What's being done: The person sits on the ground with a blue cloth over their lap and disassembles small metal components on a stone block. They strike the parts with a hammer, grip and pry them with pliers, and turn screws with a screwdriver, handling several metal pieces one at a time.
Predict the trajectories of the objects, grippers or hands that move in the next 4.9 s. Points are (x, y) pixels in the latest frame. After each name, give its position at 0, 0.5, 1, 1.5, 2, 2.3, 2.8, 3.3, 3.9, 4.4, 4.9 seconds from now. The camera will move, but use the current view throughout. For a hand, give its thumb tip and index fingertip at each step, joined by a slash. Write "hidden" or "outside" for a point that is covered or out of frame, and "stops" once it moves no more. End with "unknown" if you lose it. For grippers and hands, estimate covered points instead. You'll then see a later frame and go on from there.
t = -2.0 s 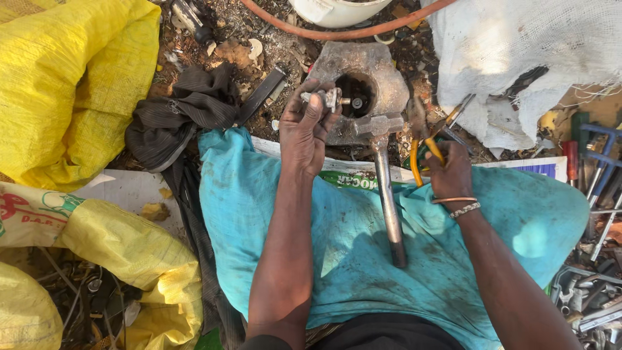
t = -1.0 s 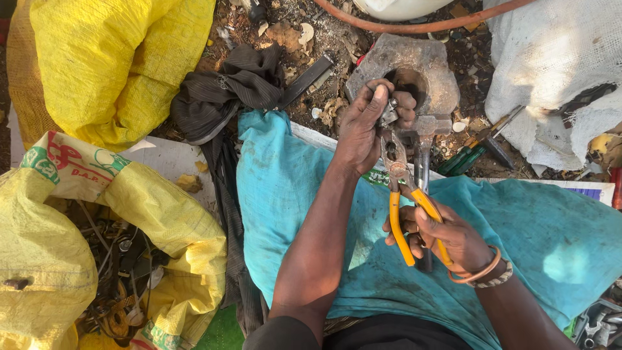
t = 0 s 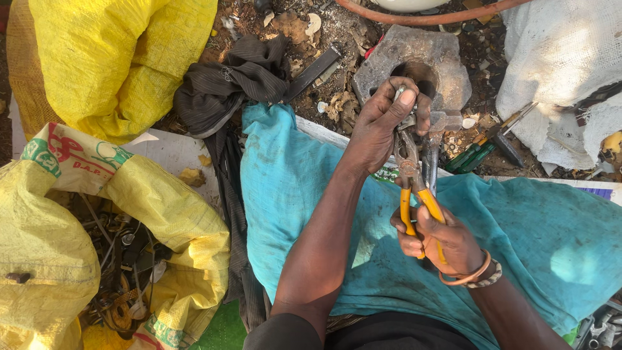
small metal valve part: (404, 107) (410, 105) (423, 110) (422, 109) (413, 107) (410, 105) (407, 111) (404, 110) (387, 102) (409, 113) (409, 118)
yellow-handled pliers: (413, 187) (438, 174) (430, 181) (421, 187) (439, 174) (441, 175) (458, 168) (456, 169) (456, 148) (448, 146) hidden
left hand: (408, 94)/(414, 93) (419, 106)/(414, 90) (430, 119)/(422, 100) (422, 107)/(428, 95) (411, 99)/(419, 86) (414, 98)/(418, 88) (421, 102)/(415, 101) (420, 100)/(413, 104) (399, 87)/(393, 98) (422, 106)/(412, 110) (431, 107)/(413, 106)
right hand: (425, 207)/(400, 184) (427, 196)/(444, 161) (423, 205)/(434, 172) (430, 209)/(406, 183) (448, 199)/(422, 172) (457, 198)/(423, 192) (459, 198)/(461, 164) (448, 192)/(469, 150) (439, 174)/(474, 136) (431, 149)/(441, 137) (430, 135)/(427, 135)

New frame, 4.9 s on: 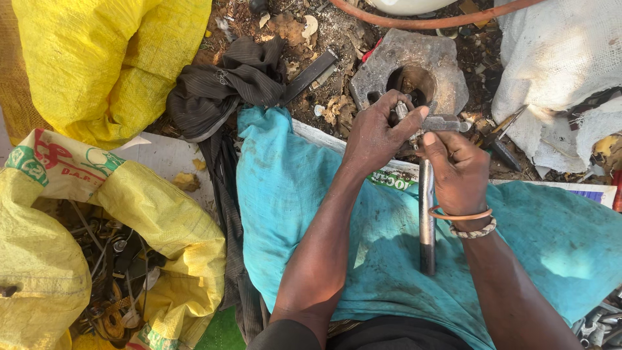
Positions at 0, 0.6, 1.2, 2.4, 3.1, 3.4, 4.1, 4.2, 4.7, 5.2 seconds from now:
small metal valve part: (406, 122) (408, 122) (409, 123) (410, 123) (412, 128) (413, 127) (412, 123) (410, 121) (386, 94) (416, 99)
left hand: (428, 112)/(410, 110) (429, 116)/(410, 119) (430, 119)/(413, 119) (430, 121)/(409, 117) (431, 124)/(413, 120) (434, 125)/(416, 120) (432, 120)/(412, 115) (429, 116)/(410, 114) (403, 84)/(393, 88) (411, 89)/(425, 84)
right hand: (427, 139)/(424, 139) (423, 144)/(421, 136) (427, 145)/(426, 144) (424, 149)/(428, 144) (431, 154)/(424, 148) (426, 155)/(427, 146) (431, 153)/(438, 148) (439, 151)/(445, 147) (523, 137)/(499, 116) (444, 160)/(458, 137)

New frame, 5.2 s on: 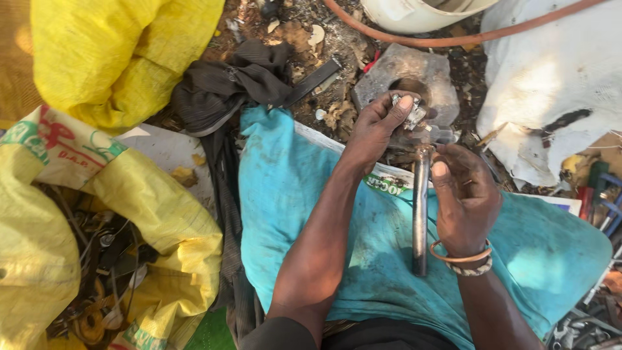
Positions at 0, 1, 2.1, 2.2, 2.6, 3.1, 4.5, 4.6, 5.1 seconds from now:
small metal valve part: (411, 111) (427, 126) (413, 130) (412, 128) (417, 131) (420, 142) (448, 155) (448, 161) (439, 171)
yellow-handled pliers: hidden hidden (474, 161) (461, 163) (422, 172) (433, 168) (464, 192) stops
left hand: (408, 101)/(419, 97) (428, 137)/(435, 117) (409, 118)/(416, 130) (410, 119)/(414, 126) (420, 127)/(423, 129) (423, 124)/(425, 123) (460, 164)/(421, 172) (459, 165)/(430, 182) (441, 168)/(448, 136)
right hand: (439, 165)/(451, 145) (448, 159)/(459, 143) (457, 178)/(453, 168) (446, 182)/(438, 173) (414, 202)/(416, 168) (419, 183)/(442, 154) (453, 199)/(456, 184) (456, 203)/(459, 187) (449, 204)/(452, 193)

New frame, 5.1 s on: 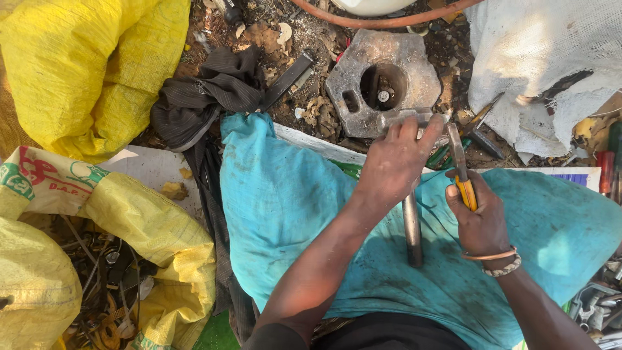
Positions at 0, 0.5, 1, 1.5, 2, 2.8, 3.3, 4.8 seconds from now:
small metal valve part: (429, 154) (424, 163) (422, 142) (430, 183) (438, 160) (448, 146) (440, 148) (407, 146)
yellow-handled pliers: (462, 175) (461, 187) (454, 164) (487, 193) (477, 186) (477, 163) (479, 174) (427, 163)
left hand: (428, 151)/(430, 118) (433, 186)/(414, 180) (429, 155)/(413, 135) (448, 191)/(444, 187) (437, 171)/(432, 154) (457, 170)/(447, 121) (449, 159)/(440, 115) (417, 137)/(408, 146)
right hand: (444, 187)/(447, 175) (452, 192)/(459, 166) (449, 180)/(464, 154) (485, 193)/(485, 165) (467, 197)/(477, 169) (462, 178)/(462, 162) (462, 178)/(467, 160) (448, 147)/(432, 147)

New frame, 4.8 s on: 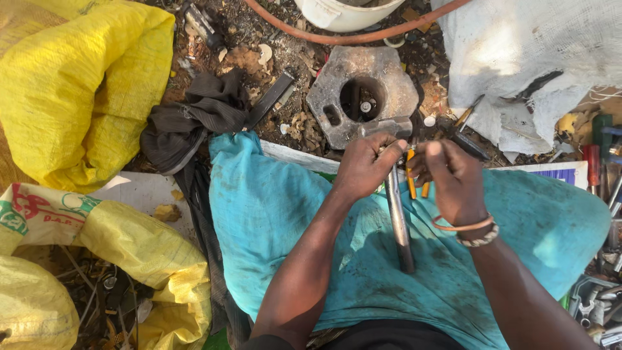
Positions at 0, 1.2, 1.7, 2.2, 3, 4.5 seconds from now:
small metal valve part: (393, 154) (383, 124) hidden hidden (425, 149) (411, 152)
left hand: (401, 144)/(394, 153) (395, 115)/(384, 107) (388, 96)/(374, 81) (400, 66)/(420, 71) (418, 167)/(428, 121) (409, 160)/(414, 135)
right hand: (431, 152)/(418, 153) (451, 133)/(426, 133) (404, 125)/(394, 121) unknown

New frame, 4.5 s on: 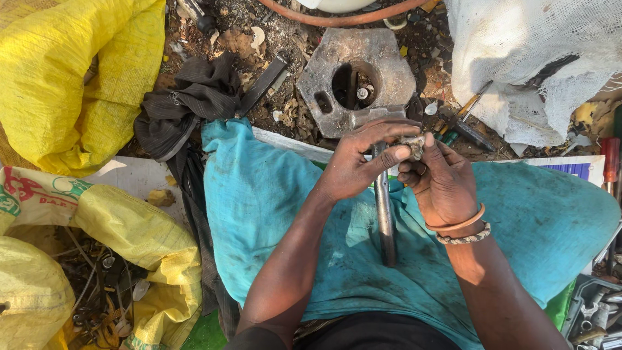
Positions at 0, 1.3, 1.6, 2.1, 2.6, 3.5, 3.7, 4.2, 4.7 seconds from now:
small metal valve part: (412, 145) (330, 102) (330, 98) (335, 101) (338, 101) (339, 100) (336, 102) (339, 101) (333, 101)
steel-handled hammer: (382, 185) (392, 170) (379, 149) (369, 146) (388, 146) (378, 119) (371, 126) (386, 126) (395, 178)
left hand: (407, 154)/(415, 127) (335, 114)/(324, 89) (337, 112)/(325, 87) (336, 110)/(332, 85) (339, 111)/(334, 86) (347, 110)/(333, 102) (345, 109)/(333, 102) (343, 109)/(333, 102) (331, 108)/(326, 102)
right hand: (432, 140)/(415, 144) (380, 169)/(379, 156) (371, 169)/(383, 131) (363, 165)/(376, 125) (373, 164)/(387, 127) (366, 140)/(375, 104) (363, 141)/(370, 105) (370, 147)/(383, 109) (388, 182)/(392, 157)

